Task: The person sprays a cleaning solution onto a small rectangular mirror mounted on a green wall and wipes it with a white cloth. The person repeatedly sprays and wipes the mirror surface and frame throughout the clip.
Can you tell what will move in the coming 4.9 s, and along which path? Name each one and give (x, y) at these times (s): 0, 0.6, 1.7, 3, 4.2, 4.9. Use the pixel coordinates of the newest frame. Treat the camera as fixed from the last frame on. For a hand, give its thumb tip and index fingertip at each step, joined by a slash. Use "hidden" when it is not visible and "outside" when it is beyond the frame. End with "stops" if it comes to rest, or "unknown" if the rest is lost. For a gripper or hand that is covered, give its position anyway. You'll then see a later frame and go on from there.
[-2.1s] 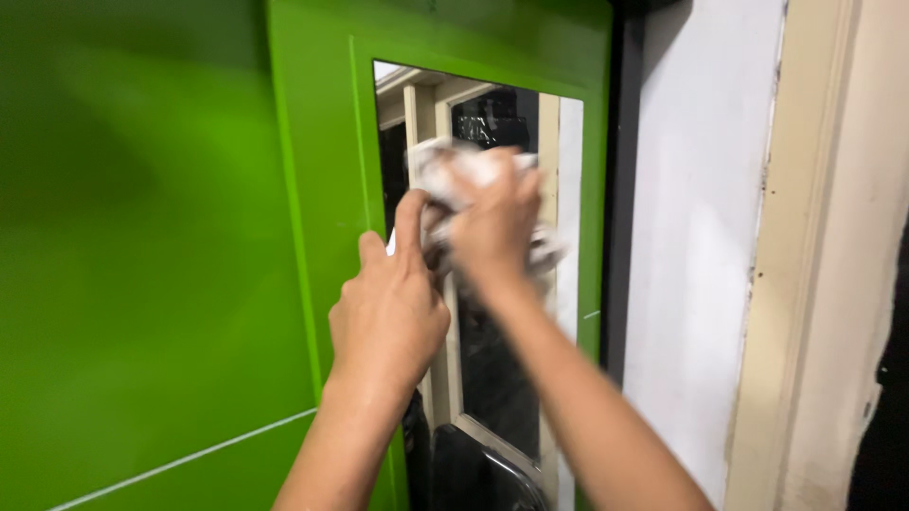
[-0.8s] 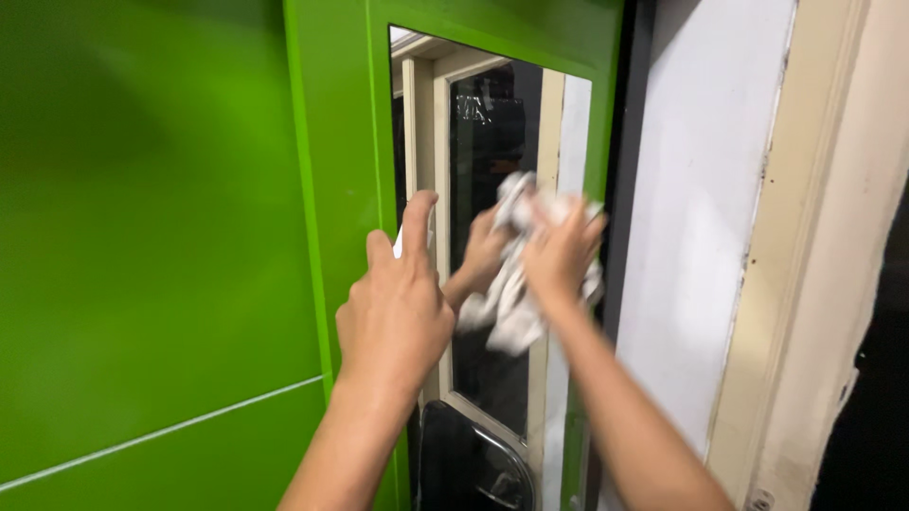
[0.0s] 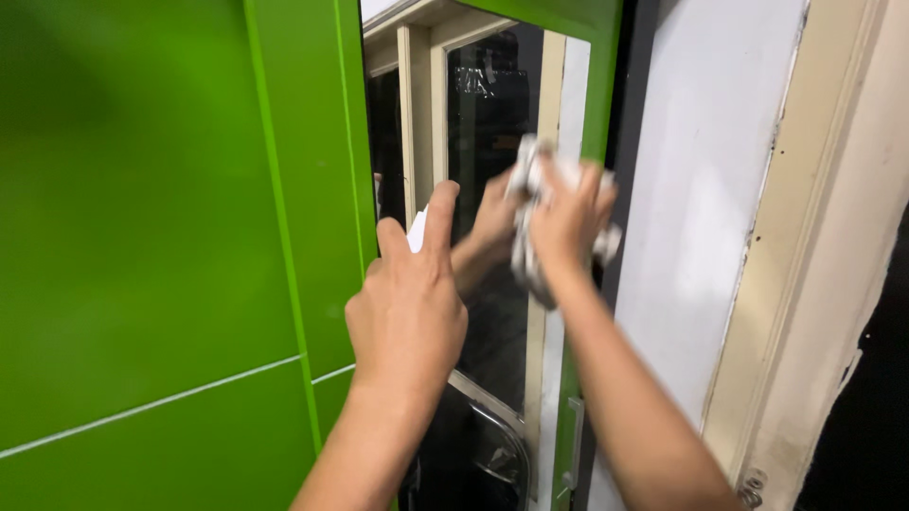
small white spray bottle: (416, 241) (459, 270) (484, 249) (505, 255) (464, 284) (363, 290)
white cloth: (565, 216) (555, 255) (581, 185) (602, 186) (531, 163) (480, 230)
left hand: (436, 288)/(445, 187) (474, 307)/(484, 219) (491, 294)/(510, 201) (512, 298)/(536, 208) (476, 331)/(490, 229) (390, 336)/(385, 224)
right hand: (548, 210)/(537, 168) (541, 251)/(524, 213) (576, 163)/(560, 120) (589, 166)/(574, 128) (520, 137)/(495, 92) (469, 212)/(439, 179)

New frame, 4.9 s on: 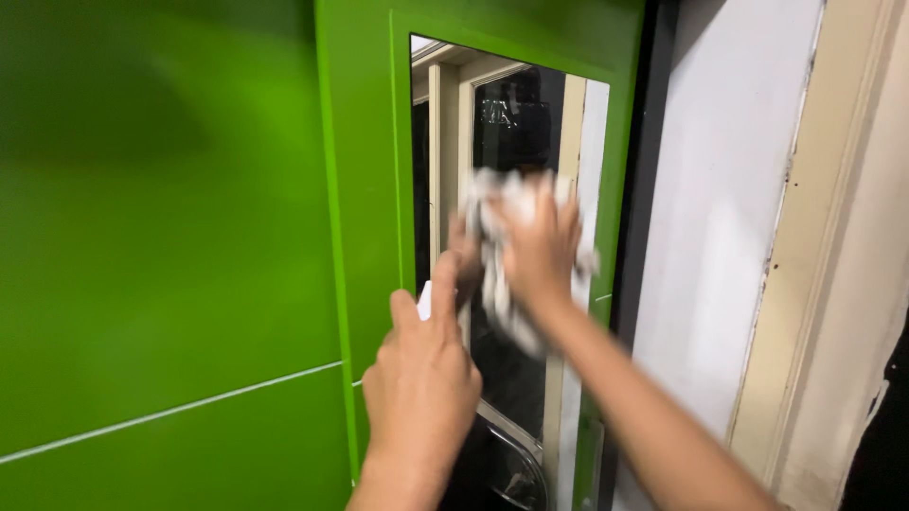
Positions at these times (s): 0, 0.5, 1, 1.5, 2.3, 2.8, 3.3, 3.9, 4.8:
small white spray bottle: (425, 308) (408, 305) (412, 306) (410, 316) (449, 375) (453, 382) (470, 394) (475, 399) (455, 397)
white cloth: (525, 253) (530, 163) (510, 158) (517, 388) (576, 289) (571, 332) (543, 383) (552, 382) (604, 335)
left hand: (449, 353)/(448, 246) (430, 348)/(431, 248) (429, 351)/(436, 247) (442, 356)/(437, 263) (460, 419)/(470, 324) (463, 429)/(472, 335) (485, 440)/(488, 349) (485, 443)/(493, 354) (467, 438)/(474, 354)
right hand: (515, 235)/(487, 203) (521, 143)/(491, 96) (497, 148)/(461, 100) (496, 378)/(485, 352) (573, 275)/(590, 240) (570, 316)/(588, 279) (540, 363)/(549, 335) (557, 367)/(570, 331) (594, 335)/(599, 307)

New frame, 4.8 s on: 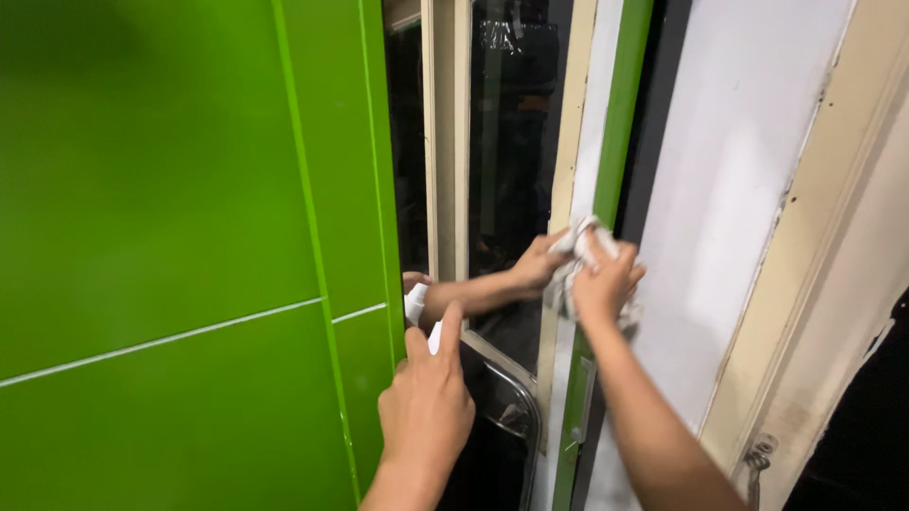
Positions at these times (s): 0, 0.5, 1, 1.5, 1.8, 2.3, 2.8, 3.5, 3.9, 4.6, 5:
small white spray bottle: (435, 343) (474, 350) (505, 340) (501, 340) (490, 343) (468, 350) (417, 353) (400, 358) (433, 353) (427, 335) (397, 320)
white cloth: (596, 273) (602, 206) (590, 265) (557, 313) (582, 171) (522, 251) (485, 318) (500, 309) (566, 175) (571, 193) (592, 184)
left hand: (447, 384)/(455, 300) (487, 391)/(496, 302) (513, 378)/(524, 294) (511, 379)/(522, 295) (503, 386)/(510, 297) (485, 399)/(491, 301) (436, 389)/(439, 297) (428, 378)/(420, 295) (460, 377)/(458, 294) (453, 360)/(449, 280) (429, 334)/(415, 254)
right hand: (586, 273)/(594, 244) (601, 191)/(588, 155) (580, 251)/(561, 225) (550, 303)/(531, 279) (579, 153)/(559, 110) (498, 262)/(487, 245) (459, 310)/(452, 303) (471, 303)/(472, 288) (550, 176)/(586, 130) (577, 159)/(589, 113) (590, 155)/(574, 112)

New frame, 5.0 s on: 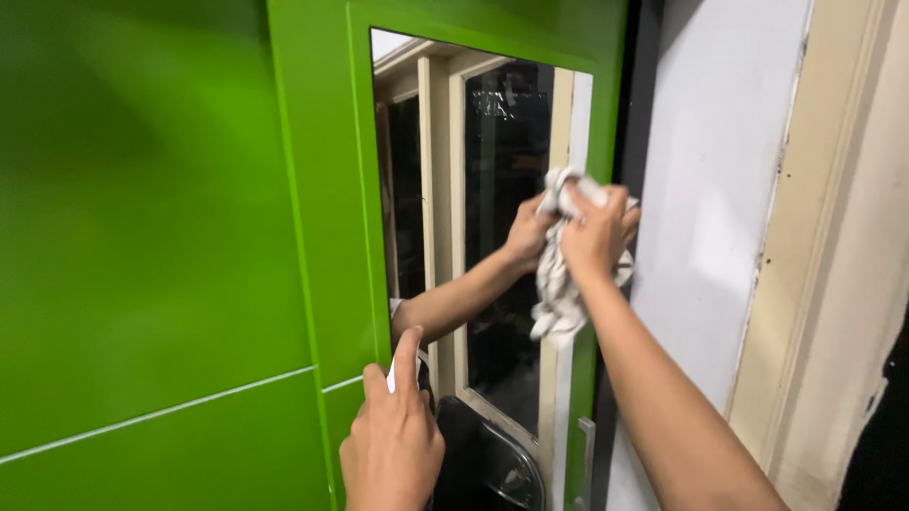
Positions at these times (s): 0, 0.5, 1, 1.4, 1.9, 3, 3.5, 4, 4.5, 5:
small white spray bottle: (392, 385) (397, 373) (393, 373) (393, 379) (391, 382) (398, 383) (367, 418) (373, 435) (400, 452) (428, 458)
white cloth: (579, 250) (543, 195) (506, 218) (544, 225) (549, 252) (506, 352) (480, 411) (475, 427) (476, 415) (517, 433)
left hand: (424, 399)/(411, 320) (422, 395)/(413, 313) (417, 395)/(412, 313) (420, 403)/(413, 319) (425, 395)/(408, 322) (429, 394)/(413, 320) (406, 426)/(382, 352) (404, 451)/(401, 379) (421, 478)/(428, 403) (453, 480)/(452, 402)
right hand: (577, 224)/(559, 186) (529, 215)/(502, 179) (503, 232)/(499, 193) (534, 232)/(532, 186) (538, 259)/(533, 226) (488, 344)/(489, 333) (458, 409)/(460, 397) (458, 425)/(448, 415) (457, 412)/(448, 400) (505, 433)/(485, 412)

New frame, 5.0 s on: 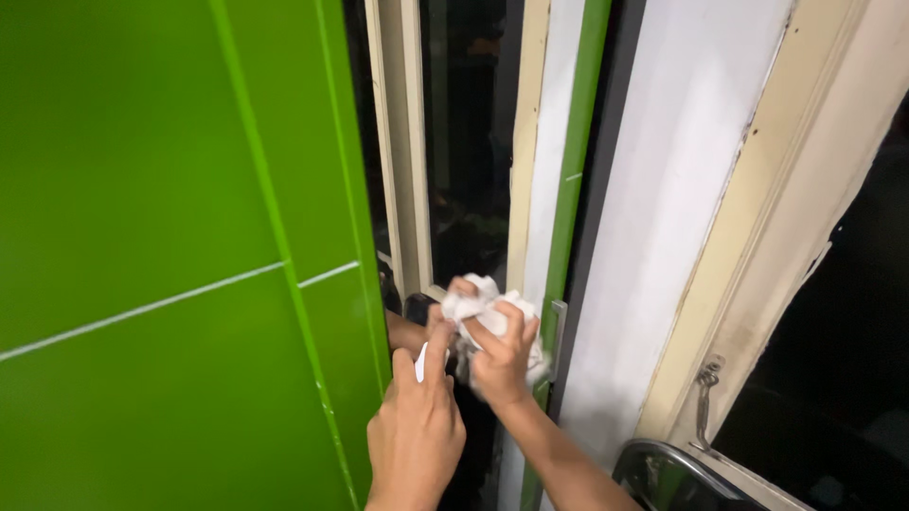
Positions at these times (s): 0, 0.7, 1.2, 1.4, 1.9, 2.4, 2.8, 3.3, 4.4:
small white spray bottle: (420, 370) (475, 368) (536, 343) (536, 347) (524, 343) (487, 371) (468, 377) (467, 378) (417, 394)
white cloth: (503, 332) (559, 301) (558, 462) (553, 500) outside (533, 397) (575, 233) (562, 276) (537, 306)
left hand: (448, 388)/(442, 313) (496, 389)/(496, 321) (545, 359)/(569, 298) (548, 349)/(570, 302) (535, 338)/(556, 292) (497, 397)/(505, 326) (476, 398)/(489, 331) (474, 402)/(488, 334) (433, 412)/(441, 341)
right hand: (491, 333)/(471, 315) (553, 299)/(562, 264) (542, 478)/(523, 446) (551, 509)/(532, 478) (553, 494)/(538, 462) (531, 391)/(532, 354) (562, 236)/(557, 197) (557, 260)/(555, 231) (521, 305)/(530, 280)

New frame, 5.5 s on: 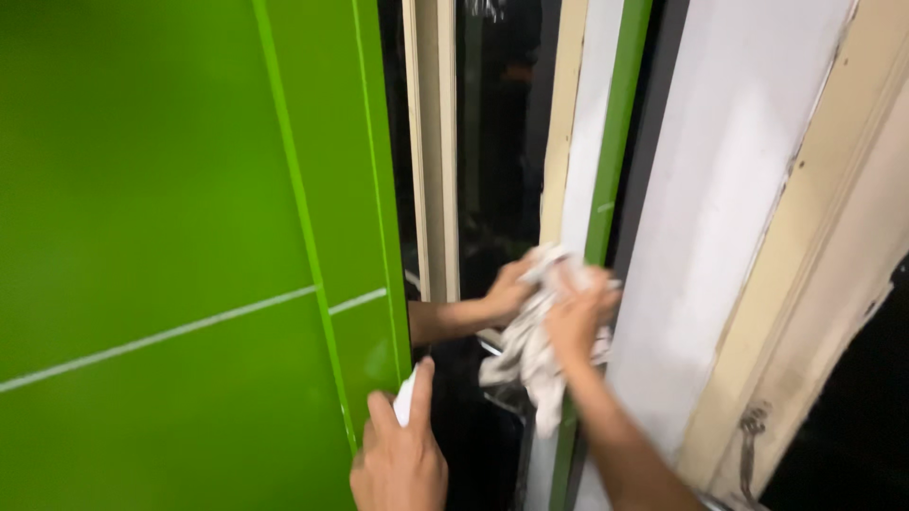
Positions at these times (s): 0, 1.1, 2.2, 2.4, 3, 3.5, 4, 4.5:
small white spray bottle: (403, 406) (413, 363) (412, 370) (411, 373) (405, 371) (400, 369) (392, 383) (412, 481)
white cloth: (561, 329) (562, 274) (571, 317) (535, 364) (594, 213) (508, 420) (483, 306) (521, 370)
left hand: (412, 423)/(425, 353) (424, 392)/(435, 323) (424, 388)/(431, 326) (426, 388)/(433, 327) (415, 398)/(425, 321) (414, 391)/(420, 326) (415, 397)/(414, 335) (424, 500)/(437, 432)
right hand: (565, 299)/(568, 264) (556, 274)/(540, 242) (571, 308)/(590, 278) (530, 357)/(553, 334) (601, 193)/(589, 152) (482, 429)/(468, 429) (454, 323)/(445, 305) (524, 356)/(531, 327)

